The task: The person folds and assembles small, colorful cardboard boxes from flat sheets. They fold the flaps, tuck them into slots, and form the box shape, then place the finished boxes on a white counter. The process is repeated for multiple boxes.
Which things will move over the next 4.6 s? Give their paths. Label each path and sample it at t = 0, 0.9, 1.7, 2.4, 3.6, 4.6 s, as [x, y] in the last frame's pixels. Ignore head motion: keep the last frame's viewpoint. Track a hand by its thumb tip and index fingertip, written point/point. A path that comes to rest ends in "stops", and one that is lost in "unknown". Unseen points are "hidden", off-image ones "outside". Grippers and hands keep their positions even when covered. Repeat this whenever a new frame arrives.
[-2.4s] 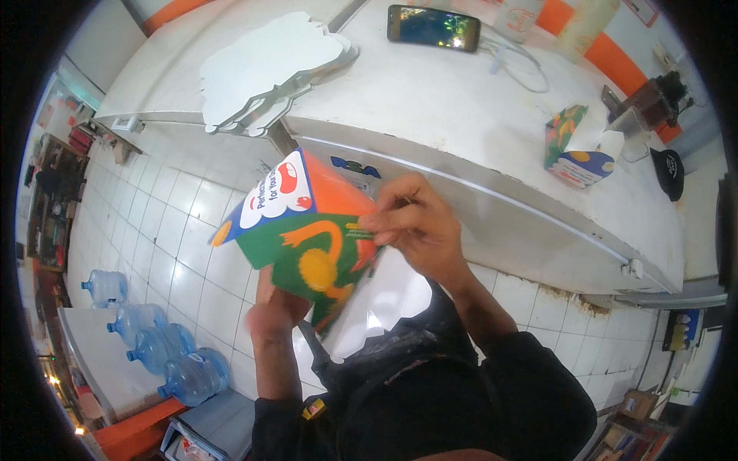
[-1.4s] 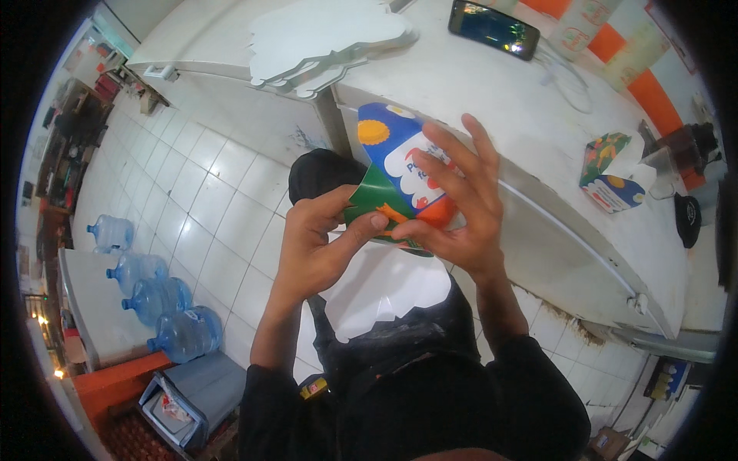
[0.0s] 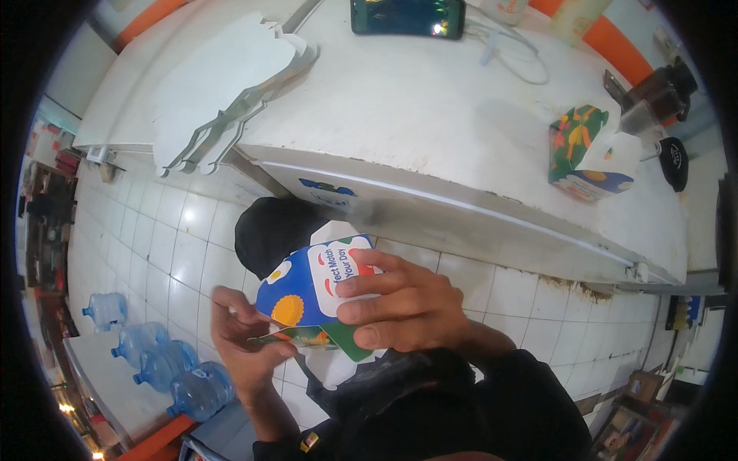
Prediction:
colorful cardboard box: [321, 294] [296, 295] [298, 291] [299, 307] [326, 308] [403, 311]
left hand: [295, 357]/[256, 306] [324, 353]/[274, 327] [331, 350]/[296, 324] [322, 359]/[272, 330] [367, 373]/[378, 340] [362, 270]/[354, 237]
right hand: [352, 351]/[356, 333] [342, 336]/[308, 300] [346, 336]/[317, 308] [343, 346]/[319, 324] [370, 350]/[310, 287] [489, 206]/[397, 225]

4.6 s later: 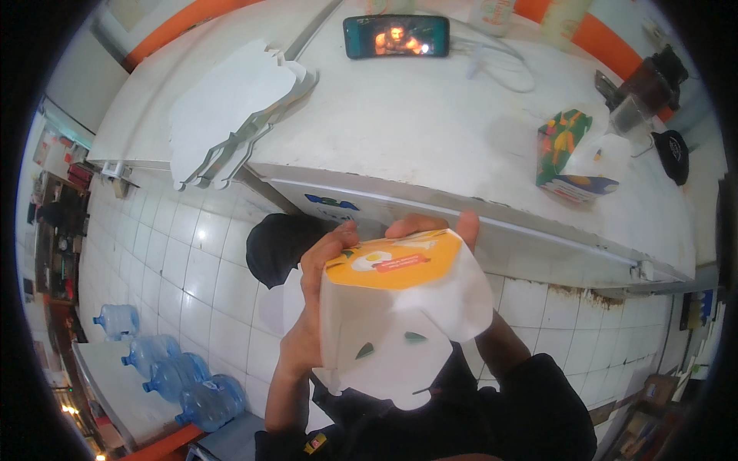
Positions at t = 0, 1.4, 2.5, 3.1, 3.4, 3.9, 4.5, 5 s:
colorful cardboard box: [398, 311] [599, 140] [595, 126] [598, 101] [628, 91] [607, 105] [593, 131] [586, 153]
nested colorful cardboard boxes: [580, 158] [580, 158] [595, 162] [584, 147] [579, 135] [574, 137] [575, 159] [578, 185]
left hand: [360, 273]/[352, 243] [573, 206]/[553, 96] [580, 199]/[540, 82] [574, 190]/[542, 78] [564, 186]/[543, 71] [562, 187]/[543, 66] [565, 179]/[535, 73] [563, 196]/[541, 83]
right hand: [479, 212]/[392, 232] [607, 211]/[633, 103] [625, 165]/[602, 133] [647, 110]/[643, 88] [658, 87]/[654, 65] [627, 95]/[622, 71] [603, 118]/[590, 101] [587, 166]/[570, 152]

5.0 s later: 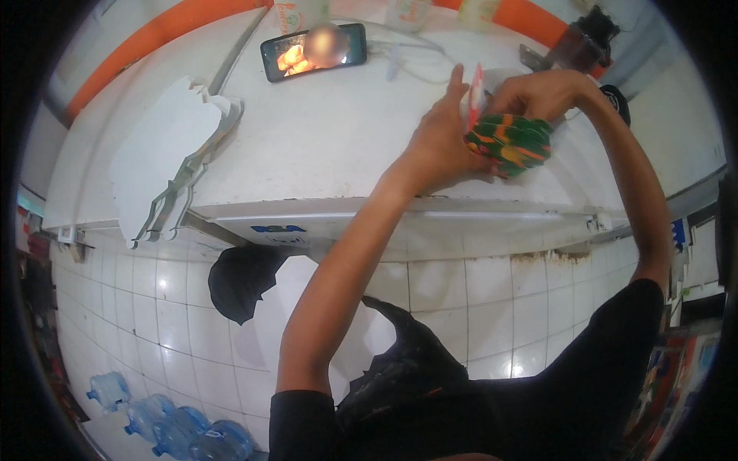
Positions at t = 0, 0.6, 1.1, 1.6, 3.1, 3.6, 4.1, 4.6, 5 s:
colorful cardboard box: [510, 127] [507, 145] [480, 159] [436, 159] [504, 121] [496, 91] [513, 104] [487, 111] [487, 111]
nested colorful cardboard boxes: [507, 159] [515, 189] [489, 213] [444, 213] [502, 159] [507, 154] [514, 145] [491, 149] [491, 149]
left hand: [494, 172]/[453, 69] [508, 215]/[442, 102] [481, 245]/[418, 124] [437, 278]/[365, 128] [390, 254]/[361, 159] [491, 144]/[507, 130] [490, 130]/[507, 114] [261, 307]/[230, 294] [293, 369]/[256, 367]
right hand: [513, 139]/[493, 129] [534, 194]/[522, 163] [505, 230]/[496, 176] [442, 249]/[451, 173] [505, 174]/[522, 130] [506, 118]/[487, 77] [511, 101]/[494, 70] [438, 295]/[436, 262] [349, 309]/[339, 275]

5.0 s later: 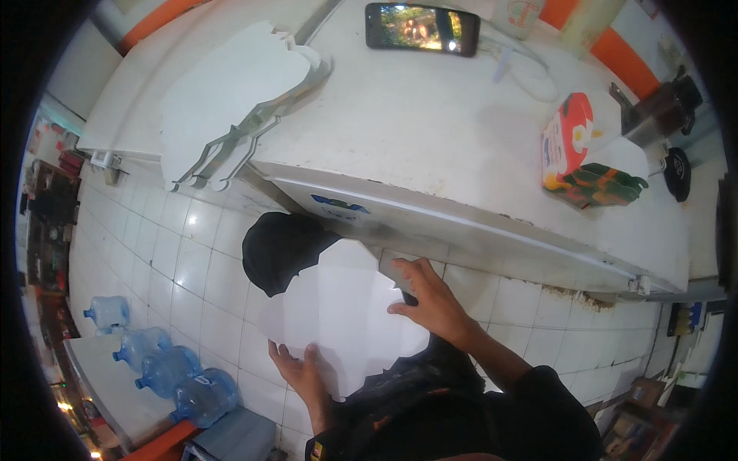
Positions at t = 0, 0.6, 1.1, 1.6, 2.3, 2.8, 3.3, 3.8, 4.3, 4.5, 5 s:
foldable printed cardboard box sheet: [344, 317] [340, 319] [346, 323] [295, 306] [258, 391] [273, 386] [302, 408] [315, 376] [311, 401] [305, 404] [286, 393]
left hand: [313, 348]/[274, 336] [314, 331]/[286, 320] [288, 344]/[251, 333] [317, 337]/[298, 321] [264, 367]/[276, 326] [275, 392]/[286, 326] [278, 423]/[309, 315] [296, 407]/[318, 339] [292, 401]/[309, 338] [294, 382]/[308, 323] [321, 361]/[315, 325]
right hand: [392, 305]/[393, 268] [375, 276]/[385, 233] [404, 262]/[409, 254] [429, 248]/[440, 238] [335, 360]/[331, 318] [337, 337]/[342, 276] [326, 377]/[300, 322] [335, 357]/[319, 288] [343, 362]/[316, 315] [355, 336]/[326, 312] [356, 337]/[333, 322]

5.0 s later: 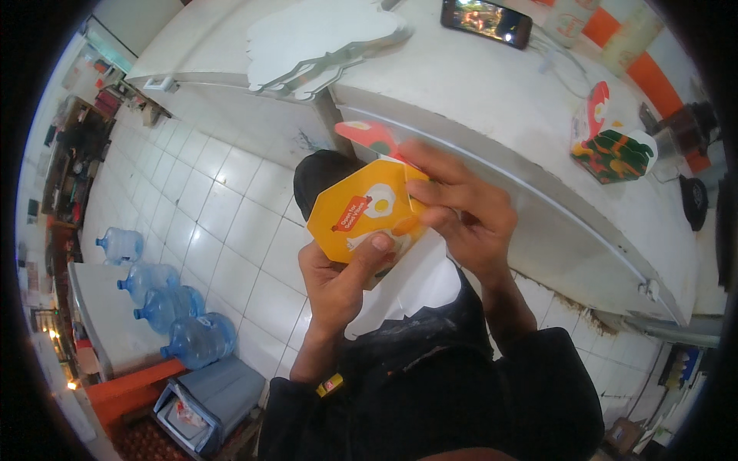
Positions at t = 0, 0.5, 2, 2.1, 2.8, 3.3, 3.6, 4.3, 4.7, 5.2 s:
foldable printed cardboard box sheet: [371, 205] [370, 204] [378, 235] [378, 230] [369, 196] [396, 168] [405, 166] [356, 217] [348, 201] [350, 199]
left hand: [377, 240]/[373, 216] [388, 245]/[376, 218] [374, 266]/[372, 222] [375, 268]/[373, 220] [333, 215]/[340, 181] [377, 235]/[371, 185] [367, 268]/[368, 215] [315, 239]/[335, 200] [354, 232]/[312, 192] [362, 251]/[309, 216]
right hand: [419, 212]/[408, 183] [402, 236]/[397, 175] [418, 246]/[391, 198] [415, 240]/[388, 193] [383, 266]/[366, 242] [387, 242]/[388, 193] [395, 241]/[393, 187] [383, 255]/[379, 245] [385, 248]/[396, 229] [391, 230]/[414, 223]

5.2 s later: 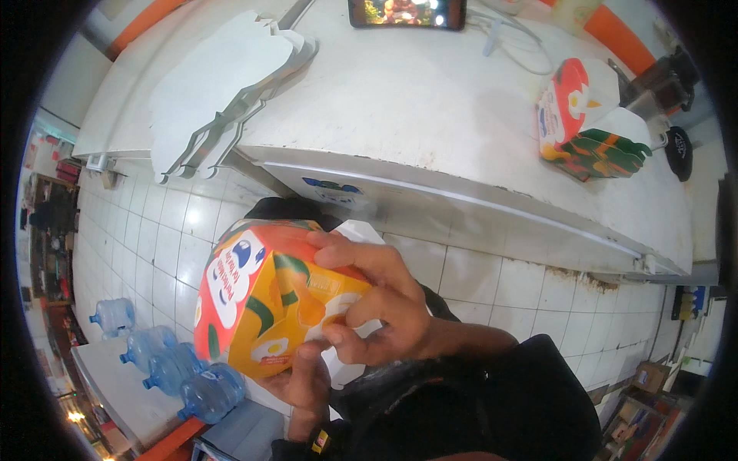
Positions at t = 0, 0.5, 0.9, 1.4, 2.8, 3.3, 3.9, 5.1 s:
foldable printed cardboard box sheet: [277, 300] [274, 308] [285, 311] [294, 332] [314, 275] [310, 299] [321, 292] [314, 295]
left hand: [306, 349]/[248, 314] [319, 364]/[284, 324] [314, 382]/[289, 340] [338, 381]/[313, 329] [328, 398]/[324, 318] [327, 383]/[310, 322] [310, 345]/[315, 312] [295, 342]/[312, 300]
right hand: [327, 329]/[349, 320] [346, 334]/[352, 306] [345, 332]/[350, 276] [357, 336]/[353, 311] [349, 336]/[322, 291] [341, 351]/[307, 319] [348, 337]/[323, 291] [346, 329]/[332, 293]

